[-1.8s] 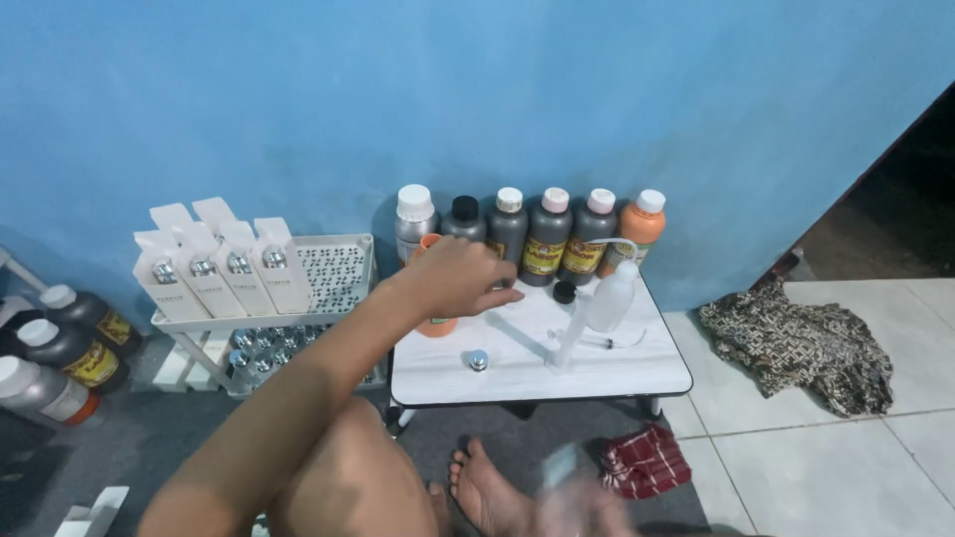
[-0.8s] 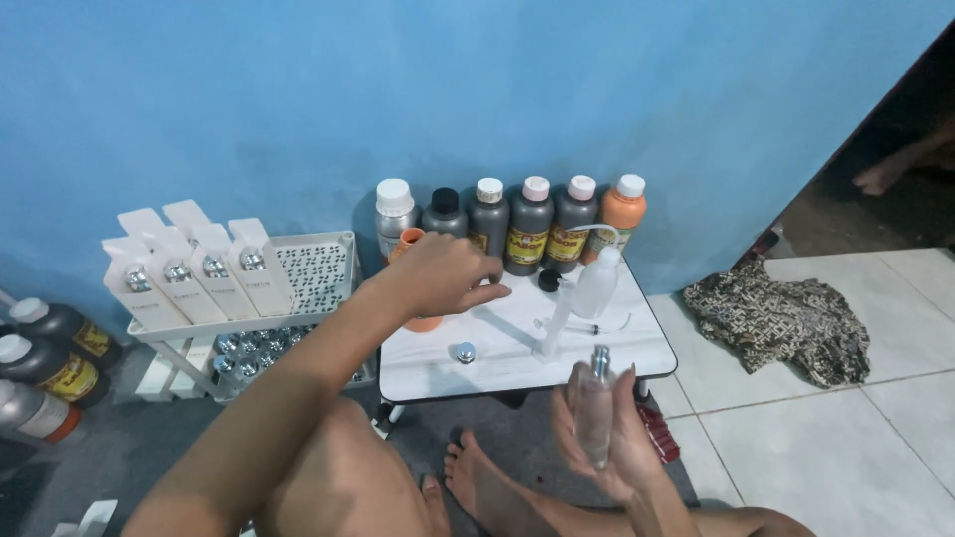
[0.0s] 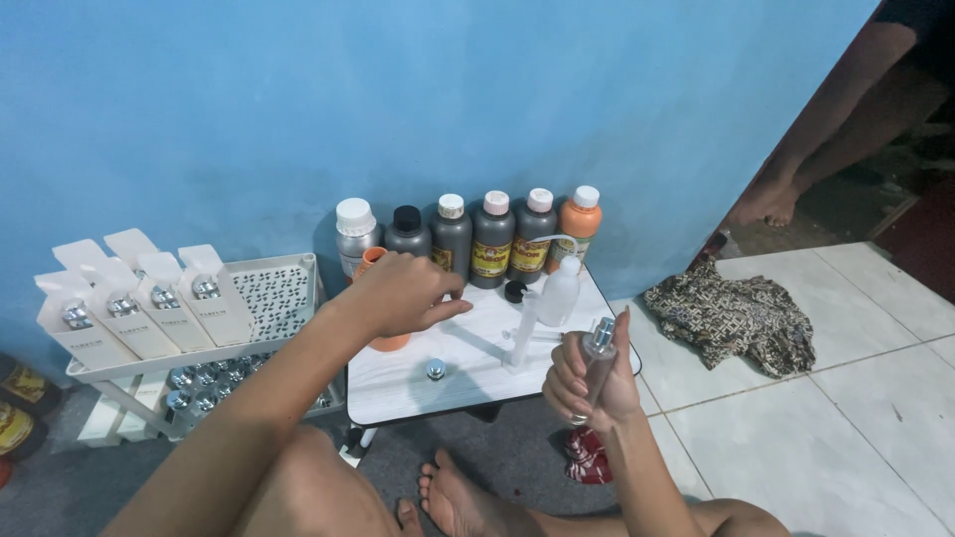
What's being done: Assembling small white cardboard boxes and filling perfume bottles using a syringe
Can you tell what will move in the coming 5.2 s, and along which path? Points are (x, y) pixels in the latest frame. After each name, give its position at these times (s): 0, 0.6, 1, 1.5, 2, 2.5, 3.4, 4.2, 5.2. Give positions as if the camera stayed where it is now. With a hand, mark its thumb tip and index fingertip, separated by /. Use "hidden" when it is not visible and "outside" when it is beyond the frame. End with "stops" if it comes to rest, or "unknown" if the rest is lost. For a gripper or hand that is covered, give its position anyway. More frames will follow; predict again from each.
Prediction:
clear glass perfume bottle: (595, 365) (593, 363) (619, 327) (662, 282) (548, 315) (724, 339) (636, 332) (676, 358) (638, 359)
left hand: (460, 303)/(449, 300) (458, 302)/(446, 301) (458, 307)/(445, 303) (432, 348)/(398, 352) (445, 348)/(411, 353) (451, 353)/(414, 357) (452, 350)/(419, 354) (447, 349)/(414, 357) (441, 346)/(409, 352)
right hand: (632, 315)/(586, 371) (624, 330)/(571, 367) (624, 310)/(595, 326) (677, 260)/(645, 271) (520, 305)/(535, 299) (766, 336)/(711, 328) (674, 337)/(621, 330) (738, 334)/(677, 343) (706, 347)/(642, 350)

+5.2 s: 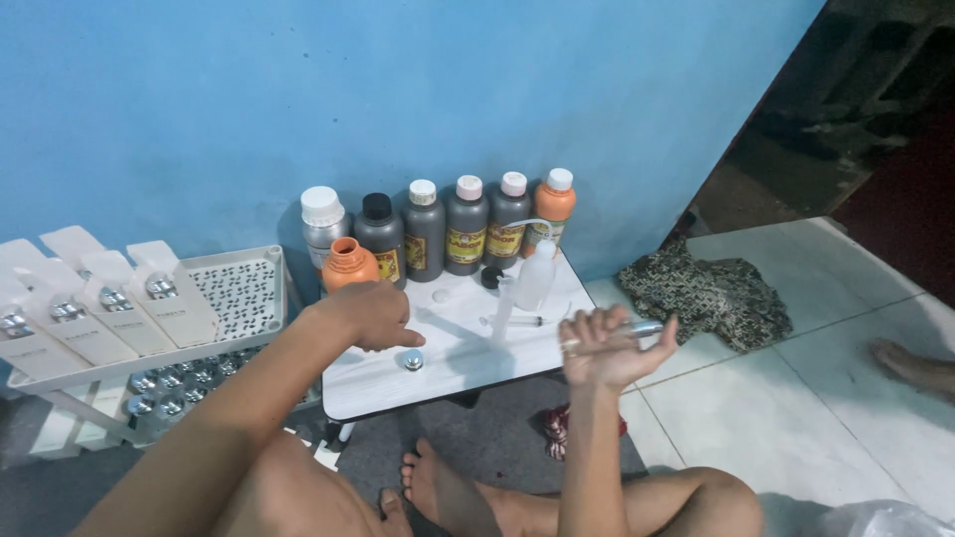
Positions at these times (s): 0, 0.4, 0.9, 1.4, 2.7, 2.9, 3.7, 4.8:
clear glass perfume bottle: (612, 339) (562, 307) (657, 331) (526, 285) (449, 346) (449, 345) (445, 355) (428, 351)
shiny silver perfume cap: (412, 359) (412, 359) (412, 359) (412, 359) (399, 361) (420, 323) (448, 341) (437, 336)
left hand: (414, 337)/(381, 345) (416, 340)/(382, 349) (411, 341)/(376, 348) (412, 345)/(380, 353) (408, 347)/(406, 350) (421, 315)/(421, 320) (449, 330)/(451, 334) (374, 341)/(375, 326)
right hand: (677, 323)/(615, 329) (610, 279)/(557, 305) (726, 338)/(673, 320) (581, 260)/(543, 261) (438, 359)/(451, 330) (434, 359)/(445, 337) (428, 364)/(443, 334) (425, 369)/(444, 345)

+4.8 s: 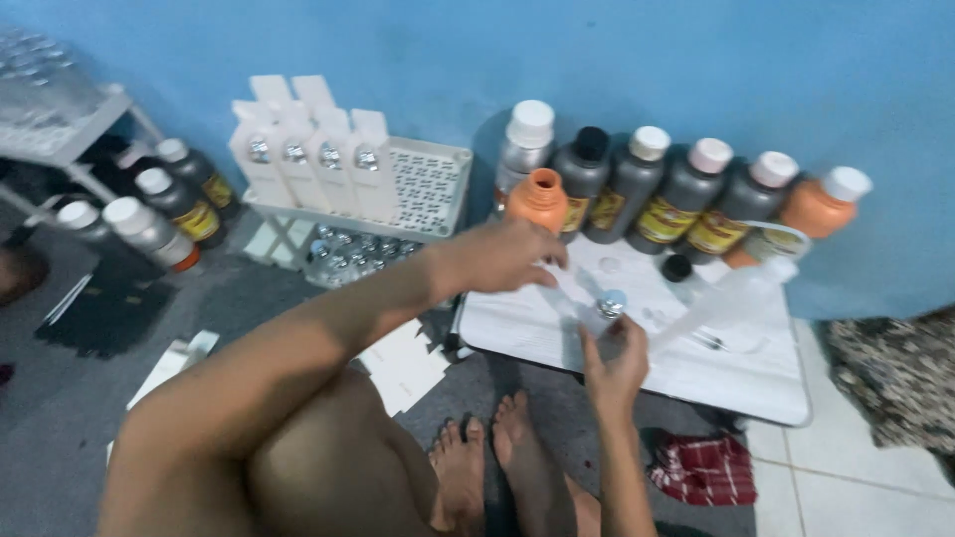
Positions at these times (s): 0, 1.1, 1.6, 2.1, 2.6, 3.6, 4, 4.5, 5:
clear glass perfume bottle: (600, 318) (580, 312) (614, 316) (612, 325) (621, 324) (621, 324) (616, 325) (609, 279) (583, 306)
shiny silver perfume cap: (610, 304) (607, 300) (625, 297) (621, 307) (628, 306) (628, 306) (629, 309) (623, 252) (587, 292)
small white cardboard box: hidden (192, 411) (224, 366) (579, 290) (590, 326) (578, 307) (581, 309) (580, 299) (575, 307)
left hand: (556, 284)/(562, 268) (235, 414)/(183, 415) (235, 370)/(206, 370) (560, 325)/(587, 249) (619, 281)/(591, 248) (561, 340)/(566, 294) (575, 342)/(564, 272) (584, 339)/(573, 282) (575, 346)/(570, 296)
right hand: (580, 330)/(611, 316) (580, 331)/(617, 313) (589, 334)/(641, 305) (583, 339)/(627, 310) (589, 354)/(665, 317) (602, 340)/(636, 255) (601, 326)/(631, 307) (591, 281)/(625, 262) (566, 318)/(598, 284)

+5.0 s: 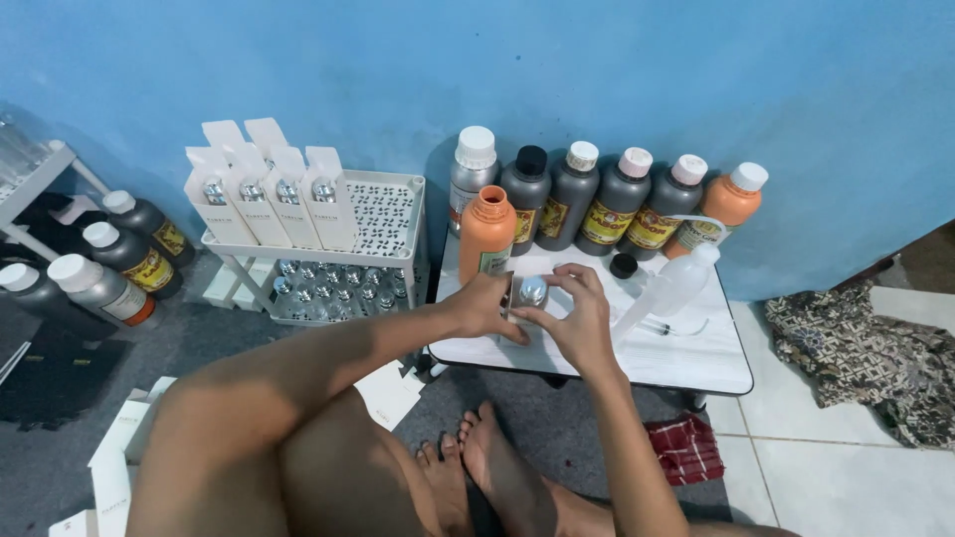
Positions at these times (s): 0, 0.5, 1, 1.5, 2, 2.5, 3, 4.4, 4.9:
shiny silver perfume cap: (533, 291) (526, 295) (527, 298) (530, 301) (536, 305) (433, 246) (352, 161) hidden hidden
small white cardboard box: (524, 306) (525, 306) (524, 310) (530, 312) (533, 316) (426, 252) (349, 168) (288, 122) (299, 136)
left hand: (528, 343)/(519, 297) (515, 324)/(510, 279) (521, 342)/(510, 273) (525, 334)/(509, 295) (526, 337)/(522, 297) (343, 121)/(348, 81) (166, 71)/(174, 60) (252, 111)/(238, 93) (435, 210)/(440, 200)
right hand: (517, 317)/(541, 282) (521, 336)/(551, 287) (518, 343)/(558, 291) (517, 338)/(549, 312) (516, 339)/(551, 305) (420, 283)/(443, 233) (342, 194)/(376, 161) (332, 186)/(322, 127) (418, 339)/(434, 289)

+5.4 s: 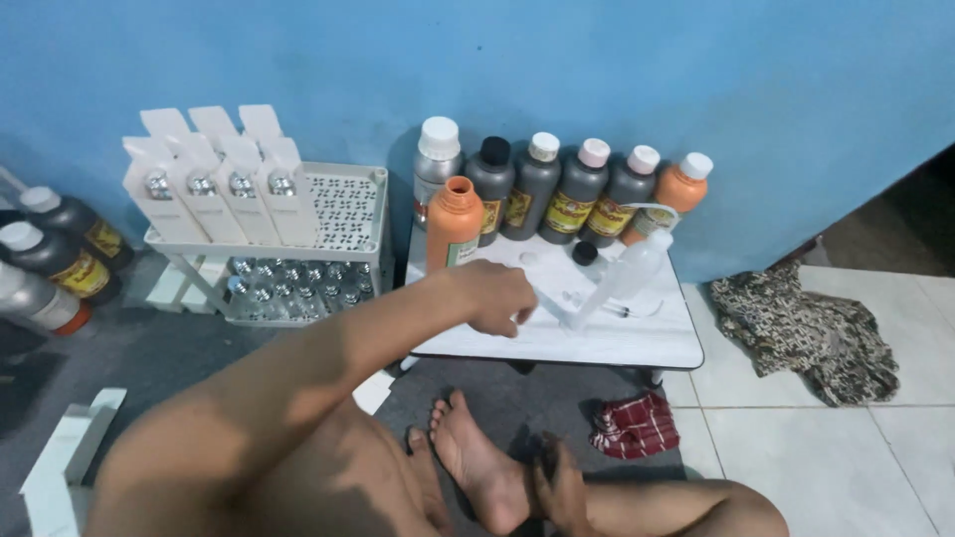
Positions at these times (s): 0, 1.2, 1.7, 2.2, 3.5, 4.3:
clear glass perfume bottle: hidden hidden hidden (376, 326) (537, 312) (538, 313)
shiny silver perfume cap: hidden hidden hidden (365, 303) hidden (496, 338)
left hand: (506, 330)/(512, 321) (345, 310)/(340, 304) (340, 323)/(353, 296) (370, 311)/(369, 299) (569, 283)/(586, 256) (496, 326)/(510, 302)
right hand: (537, 464)/(547, 435) (353, 366)/(363, 354) (341, 305)/(346, 301) (361, 341)/(376, 314) (525, 316)/(551, 301) (527, 318)/(553, 300)

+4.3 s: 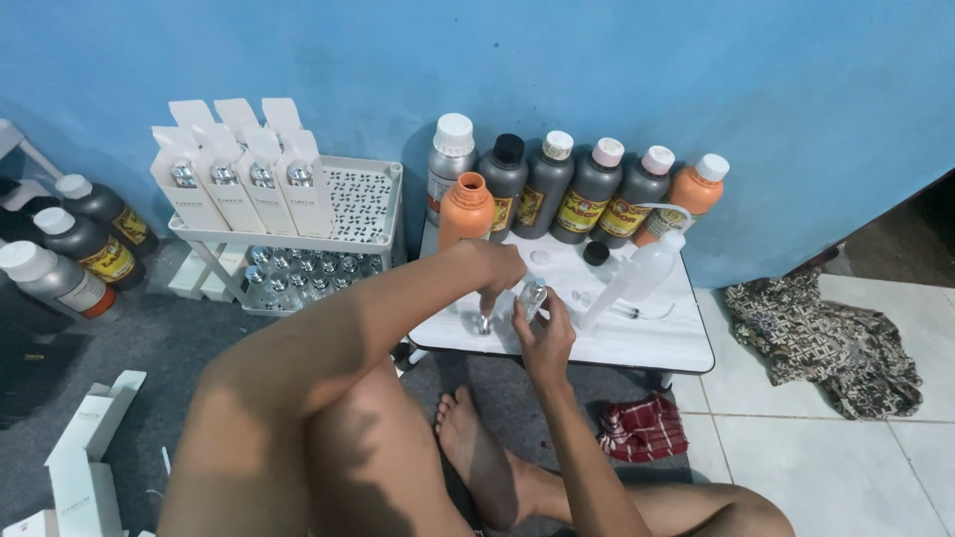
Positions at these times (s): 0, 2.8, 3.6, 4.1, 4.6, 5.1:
shiny silver perfume cap: (483, 324) hidden hidden hidden (480, 305) (500, 294)
left hand: (484, 311)/(500, 289) (266, 519)/(214, 519) (363, 515)/(323, 493) outside (492, 317)/(489, 290) (470, 263)/(462, 247)
right hand: (515, 304)/(541, 287) (443, 408)/(435, 400) (414, 430)/(420, 397) (426, 433)/(426, 401) (506, 432)/(517, 390) (532, 330)/(561, 299)

